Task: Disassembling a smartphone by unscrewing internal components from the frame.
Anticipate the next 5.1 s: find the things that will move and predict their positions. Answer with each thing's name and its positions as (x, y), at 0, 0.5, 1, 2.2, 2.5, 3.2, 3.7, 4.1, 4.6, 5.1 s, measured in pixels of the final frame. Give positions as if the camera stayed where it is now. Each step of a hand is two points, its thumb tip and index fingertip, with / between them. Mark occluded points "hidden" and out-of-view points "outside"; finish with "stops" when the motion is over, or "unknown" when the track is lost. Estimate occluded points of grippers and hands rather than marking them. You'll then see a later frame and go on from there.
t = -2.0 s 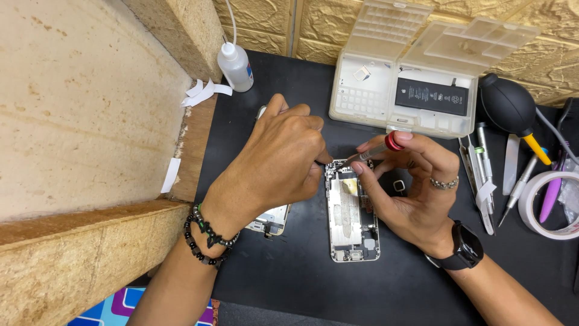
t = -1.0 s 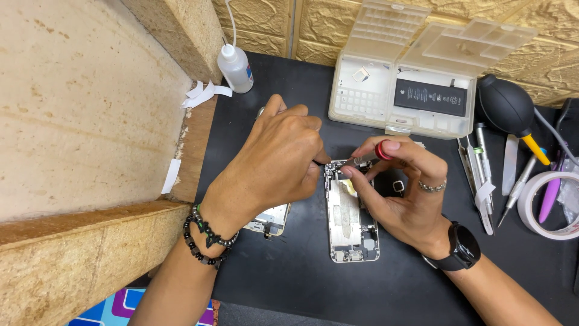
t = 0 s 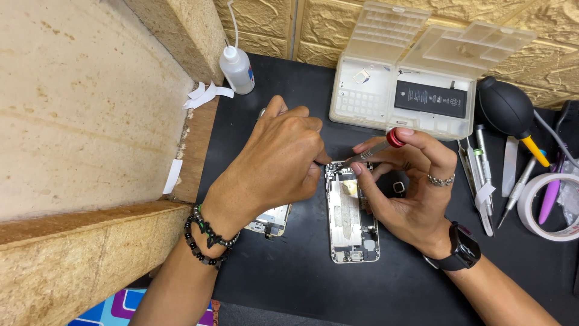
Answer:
red-capped precision screwdriver: (371, 151) (367, 152) (414, 142) (459, 169) stops
blue-capped precision screwdriver: (518, 188) (518, 188) (518, 188) (518, 188) (518, 188) (525, 192) (573, 194) (502, 174) (464, 159) (376, 153)
left hand: (301, 162)/(322, 167) (301, 163)/(319, 168) (300, 163)/(323, 166) (303, 165)/(314, 175) (305, 162)/(324, 169) (305, 163)/(325, 169) (304, 161)/(328, 164) (303, 150)/(327, 152) (290, 111)/(315, 120) (292, 115)/(312, 129)
right hand: (356, 164)/(401, 137) (352, 166)/(394, 139) (398, 159)/(439, 106) (576, 169)/outside (540, 180)/outside (546, 174)/outside outside (507, 177)/(562, 162) (451, 167)/(510, 143) (359, 164)/(408, 146)

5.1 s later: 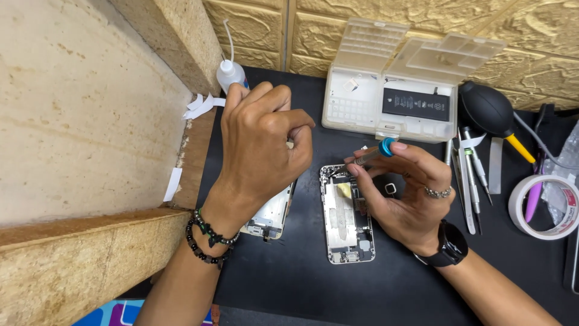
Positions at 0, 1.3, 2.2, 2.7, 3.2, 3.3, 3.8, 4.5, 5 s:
blue-capped precision screwdriver: (368, 156) (363, 161) (359, 163) (357, 162) (360, 160) (361, 160) (375, 145) (361, 135) (361, 136)
left hand: (288, 123)/(307, 135) (287, 126)/(305, 136) (301, 154)/(317, 164) (298, 164)/(311, 175) (298, 164)/(309, 176) (298, 165)/(314, 173) (292, 149)/(311, 151) (290, 162)/(296, 170) (291, 164)/(297, 171)
right hand: (353, 167)/(397, 148) (349, 168)/(390, 154) (349, 174)/(386, 159) (343, 174)/(380, 160) (346, 172)/(386, 156) (346, 173)/(385, 153) (354, 159)/(407, 138) (347, 147)/(396, 125) (348, 146)/(398, 125)

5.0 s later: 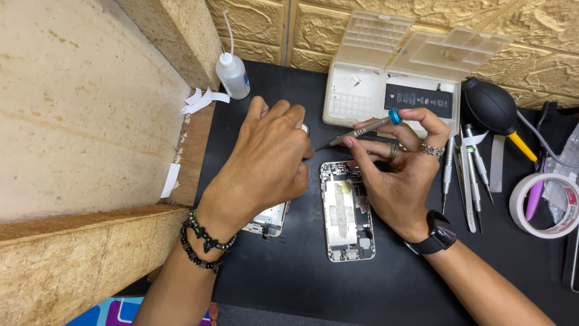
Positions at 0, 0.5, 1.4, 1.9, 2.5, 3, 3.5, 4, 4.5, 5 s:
blue-capped precision screwdriver: (362, 131) (404, 126) (354, 173) (350, 176) (343, 181) (341, 179) (344, 158) (319, 151) (318, 148) (425, 142)
tiny metal bracket: hidden hidden hidden hidden hidden hidden hidden (306, 133) (305, 133) (311, 144)
left hand: (290, 160)/(296, 167) (295, 150)/(310, 149) (302, 151)/(322, 153) (301, 149)/(320, 151) (301, 149)/(321, 149) (302, 151)/(318, 149) (298, 146)/(313, 149) (294, 137)/(304, 139) (292, 137)/(302, 139) (290, 136)/(310, 133)
right hand: (348, 142)/(400, 121) (385, 134)/(440, 108) (338, 183)/(361, 184) (341, 179)/(345, 170) (339, 184)/(338, 168) (338, 181)/(338, 166) (340, 158)/(332, 143) (323, 145)/(332, 144) (324, 142)/(334, 144) (424, 156)/(420, 139)

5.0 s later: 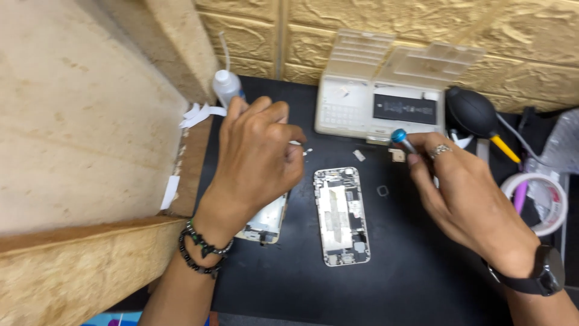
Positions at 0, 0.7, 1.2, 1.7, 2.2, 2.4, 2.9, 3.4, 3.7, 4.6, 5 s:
red-capped precision screwdriver: (438, 173) (438, 173) (438, 173) (438, 173) (441, 162) (442, 159) (462, 166) (457, 173) (445, 167) (348, 180) (344, 177)
blue-capped precision screwdriver: (409, 148) (513, 177) (503, 175) (499, 180) (494, 184) stops
left hand: (285, 146)/(304, 142) (288, 142)/(311, 141) (290, 141)/(315, 140) (289, 140)/(310, 140) (291, 140)/(311, 141) (290, 140)/(311, 139) (288, 141)/(307, 138) (291, 156)/(311, 153) (293, 159)/(310, 159) (299, 167)/(306, 172) (299, 170)/(308, 173)
right hand: (412, 161)/(407, 145) (509, 188)/(530, 166) (500, 181)/(518, 172) (481, 175)/(492, 159) (436, 165)/(455, 150) (441, 166)/(454, 139) (463, 165)/(478, 133) (455, 172)/(487, 160) (446, 172)/(453, 148) (341, 185)/(342, 181) (340, 183)/(341, 175)

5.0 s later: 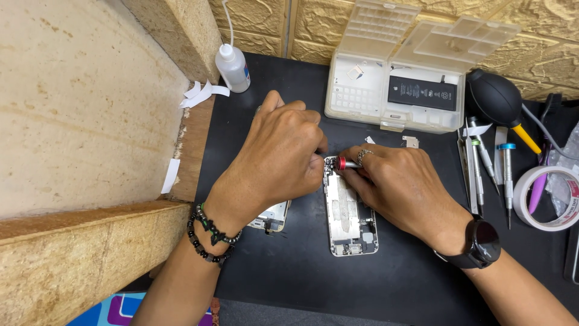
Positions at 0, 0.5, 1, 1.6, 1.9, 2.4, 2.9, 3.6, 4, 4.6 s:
left hand: (304, 156)/(312, 159) (303, 154)/(312, 159) (301, 152)/(315, 149) (300, 148)/(315, 146) stops

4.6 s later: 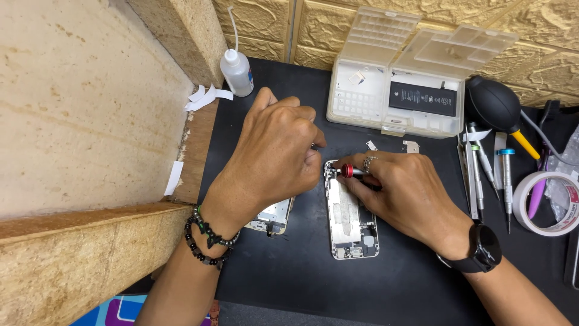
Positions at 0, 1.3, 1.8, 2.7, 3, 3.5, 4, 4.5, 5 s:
red-capped precision screwdriver: (357, 172) (362, 170) (374, 153) (399, 139) (393, 144) (393, 149) (382, 157) (380, 157) (370, 158)
left hand: (302, 151)/(320, 149) (302, 152)/(319, 148) (302, 152)/(321, 148) (302, 152)/(305, 162) (302, 156)/(311, 166) (303, 164)/(298, 178) (300, 154)/(299, 163) (297, 153)/(296, 165) (300, 158)/(296, 169)
right hand: (344, 178)/(343, 166) (345, 180)/(347, 169) (351, 170)/(348, 143) (401, 138)/(432, 120) (395, 144)/(424, 128) (395, 149)/(430, 135) (384, 159)/(417, 144) (383, 158)/(412, 142) (371, 165)/(394, 147)

